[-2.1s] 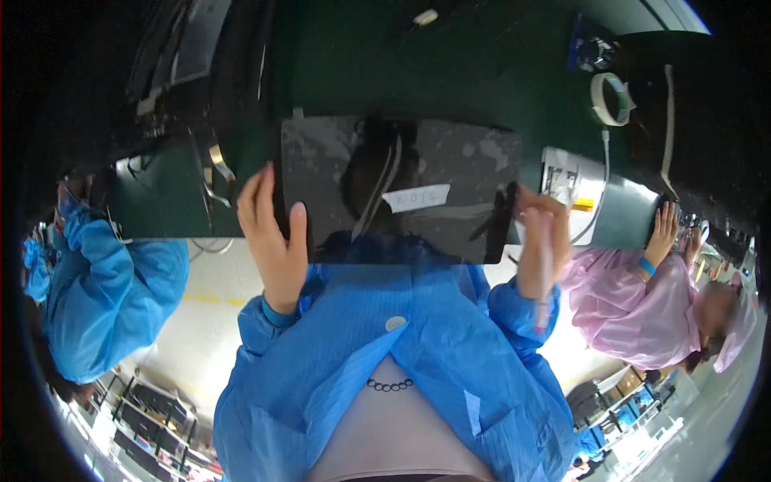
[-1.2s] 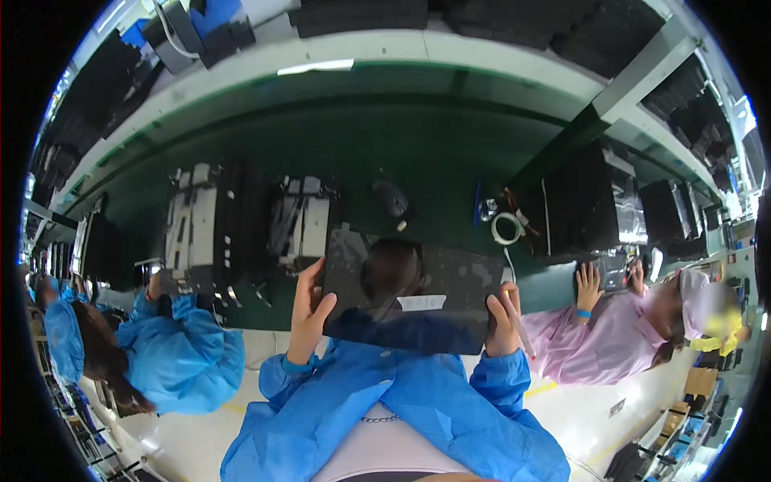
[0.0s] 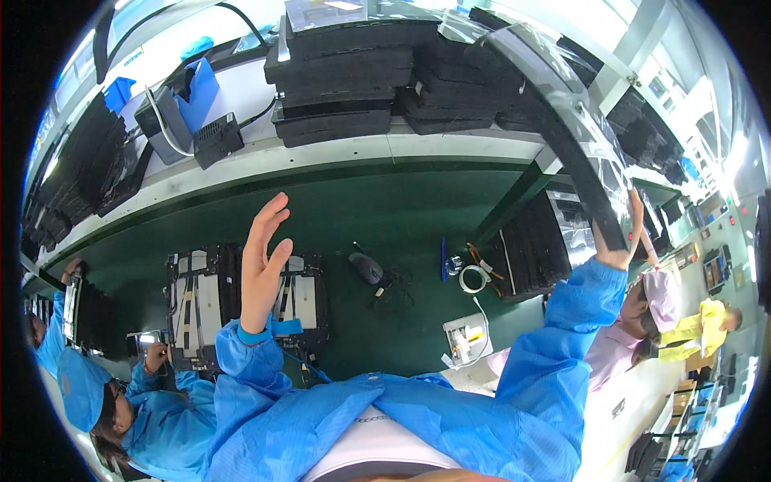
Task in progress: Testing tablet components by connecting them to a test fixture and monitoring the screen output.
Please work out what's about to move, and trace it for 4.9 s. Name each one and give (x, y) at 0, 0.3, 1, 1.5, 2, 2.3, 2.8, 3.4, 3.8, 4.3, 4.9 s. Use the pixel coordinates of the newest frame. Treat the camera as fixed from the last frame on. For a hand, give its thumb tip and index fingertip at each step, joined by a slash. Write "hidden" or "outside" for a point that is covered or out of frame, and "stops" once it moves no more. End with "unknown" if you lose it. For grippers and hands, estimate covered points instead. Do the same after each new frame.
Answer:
black tablet screen panel with white label: (572, 127) (554, 81) (487, 55) (472, 50) hidden hidden hidden hidden hidden hidden hidden
pink pen: (647, 245) (651, 193) (600, 108) (521, 105) (503, 52) (486, 251) (476, 356) (451, 386) (370, 413) (389, 396) (429, 378)
white paper report form: hidden hidden hidden hidden hidden hidden hidden (329, 408) (321, 432) (364, 379) (384, 376)
left hand: (291, 247)/(285, 200) (291, 247)/(285, 204) (296, 251)/(290, 211) (286, 253)/(277, 215) (326, 408)/(329, 406) (334, 407)/(332, 398) (351, 404)/(347, 397) (335, 414)/(331, 408) (321, 436)/(320, 429) (378, 386)/(367, 385) (365, 378)/(361, 373)
right hand: (614, 205)/(627, 187) (631, 146)/(624, 134) (567, 70)/(579, 71) (507, 61)/(562, 72) (493, 39)/(530, 34) (471, 206)/(498, 201) (459, 331)/(474, 321) (433, 361)/(438, 353) (352, 414)/(346, 407) (367, 389)/(370, 375) (404, 366)/(409, 355)

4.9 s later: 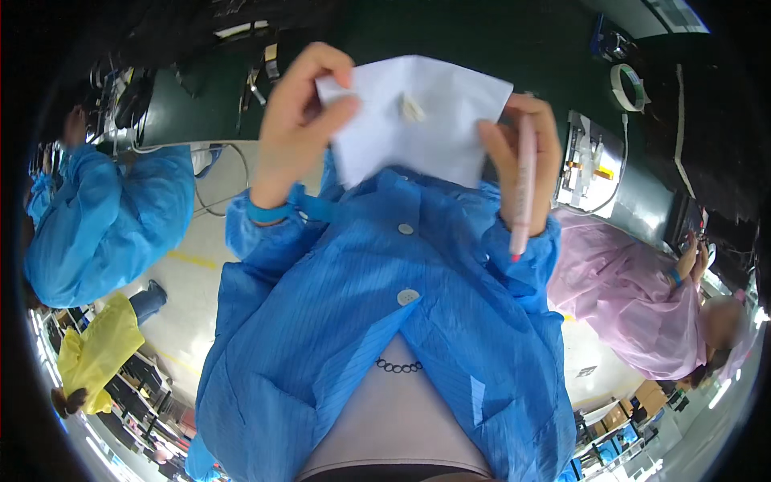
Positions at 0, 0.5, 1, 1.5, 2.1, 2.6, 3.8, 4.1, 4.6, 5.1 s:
pink pen: (524, 187) (501, 129) (533, 152) (524, 137) (517, 137) (507, 138) (578, 242) (598, 280) (602, 292) (590, 264)
white paper report form: (416, 120) (432, 93) (469, 111) (472, 109) (469, 114) (460, 95) (576, 119) (613, 168) (628, 189) (609, 136)
left hand: (361, 105)/(355, 82) (400, 139)/(414, 76) (359, 212)/(360, 201) (403, 181)/(403, 173) (376, 138)/(375, 134) (250, 134)/(262, 137) (468, 221)/(486, 224) (467, 236)/(466, 232) (455, 234)/(456, 230) (506, 220)/(505, 215)
right hand: (477, 124)/(502, 104) (490, 100)/(506, 85) (524, 95)/(529, 93) (511, 89)/(518, 84) (499, 93)/(508, 87) (494, 93)/(503, 83) (579, 149)/(599, 148) (612, 197)/(624, 180) (631, 215)/(643, 196) (602, 178)/(613, 185)

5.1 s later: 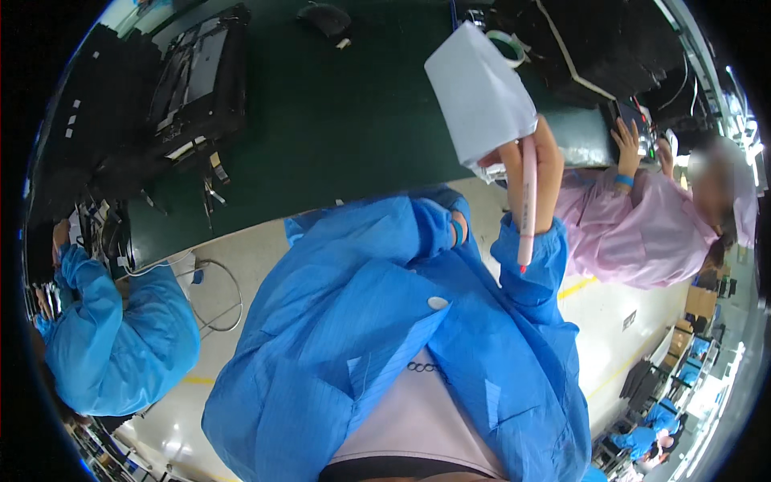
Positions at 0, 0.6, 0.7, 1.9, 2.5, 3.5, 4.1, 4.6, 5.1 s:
pink pen: (528, 202) (483, 188) (481, 185) (475, 167) (504, 154) (478, 237) (501, 153) (338, 165) (342, 177)
white paper report form: (479, 96) (428, 104) (426, 104) (356, 109) (340, 121) (347, 155) (384, 157) (341, 141) (331, 148)
left hand: (471, 223)/(469, 220) (470, 219)/(469, 218) (470, 219)/(469, 217) (299, 121)/(299, 126) (246, 164)/(254, 161) (386, 234)/(376, 187) (372, 220)/(365, 171) (323, 205)/(297, 182) (321, 203)/(300, 189)
right hand: (493, 130)/(507, 130) (447, 134)/(459, 122) (443, 134)/(454, 123) (422, 115)/(435, 123) (462, 103)/(468, 121) (443, 207)/(441, 175) (489, 116)/(489, 100) (311, 159)/(315, 155) (306, 177)/(318, 176)

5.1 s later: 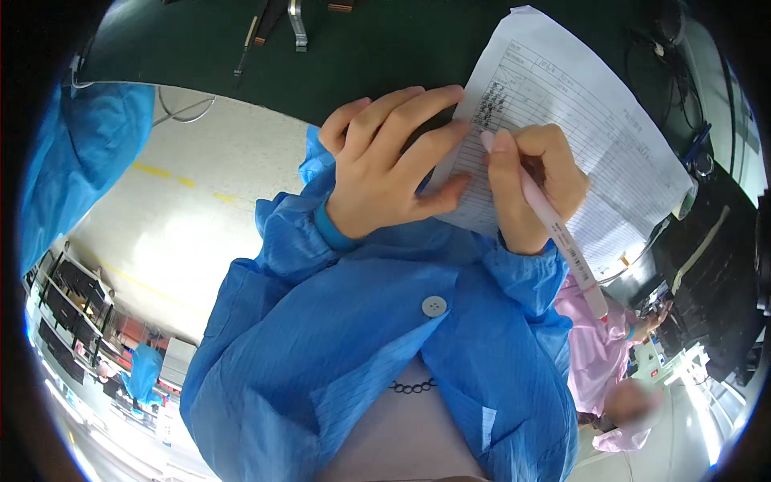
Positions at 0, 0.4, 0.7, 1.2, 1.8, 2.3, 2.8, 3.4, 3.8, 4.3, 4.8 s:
pink pen: (545, 219) (552, 219) (550, 225) (551, 222) (555, 221) (558, 222) (596, 258) (604, 258) (618, 243) stops
white paper report form: (557, 145) (563, 144) (558, 143) (554, 139) (556, 137) (555, 136) (544, 142) (526, 154) (525, 157) (526, 160) (531, 153)
left hand: (462, 169)/(460, 130) (470, 170)/(465, 130) (464, 170)/(458, 133) (458, 171)/(453, 133) (459, 170)/(454, 128) (459, 168)/(456, 132) (445, 168)/(446, 128) (517, 203)/(557, 187) (505, 199)/(551, 184) (514, 197)/(559, 181) (536, 200)/(571, 181)
right hand: (490, 133)/(509, 154) (498, 134)/(515, 154) (489, 138)/(508, 158) (490, 135)/(509, 154) (499, 133)/(515, 157) (506, 136)/(522, 158) (595, 193)/(592, 204) (599, 204)/(601, 200) (619, 196)/(617, 188) (621, 196)/(619, 189) (599, 181)/(604, 192)

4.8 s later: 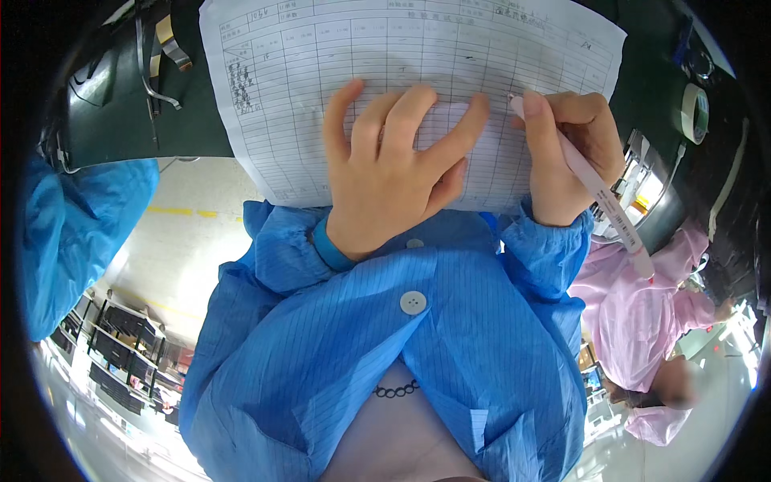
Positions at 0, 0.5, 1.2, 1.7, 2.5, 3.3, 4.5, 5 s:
pink pen: (583, 178) (583, 174) (543, 125) (527, 130) (529, 134) (530, 111) (477, 170) (522, 211)
white paper report form: (412, 96) (413, 98) (423, 66) (400, 67) (412, 68) (390, 62) (415, 67) (401, 80)
left hand: (451, 152)/(482, 111) (456, 152)/(480, 112) (407, 137)/(424, 84) (393, 130)/(405, 77) (392, 133)/(412, 80) (388, 119)/(400, 68) (389, 147)/(393, 84) (409, 153)/(435, 102)
right hand: (520, 95)/(539, 110) (517, 87)/(529, 113) (478, 78)/(488, 99) (463, 73)/(482, 99) (463, 73)/(483, 99) (461, 62)/(478, 86) (453, 92)/(467, 81) (482, 142)/(514, 110)

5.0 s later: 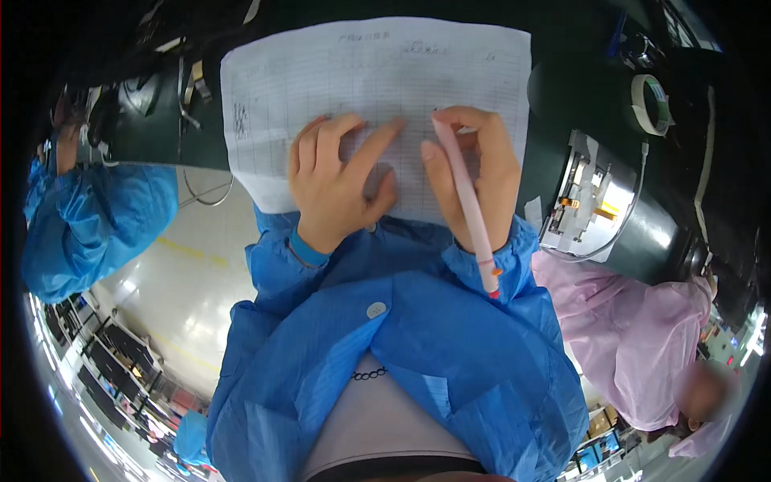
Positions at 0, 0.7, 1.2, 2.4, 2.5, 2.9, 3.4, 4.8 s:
pink pen: (467, 202) (535, 152) (531, 122) (443, 223) (449, 218) (451, 218) (452, 218) hidden
white paper report form: (376, 114) (351, 131) (342, 123) (358, 121) (352, 121) (349, 134) (351, 131) (333, 124)
left hand: (385, 174)/(398, 128) (394, 160)/(405, 125) (394, 168)/(403, 126) (363, 178)/(372, 139) (358, 183)/(364, 144) (276, 162)/(258, 131) (261, 157)/(241, 133) (297, 159)/(304, 126)
right hand: (429, 149)/(446, 119) (451, 94)/(461, 109) (461, 74)/(465, 98) (422, 170)/(425, 151) (427, 167)/(430, 145) stops

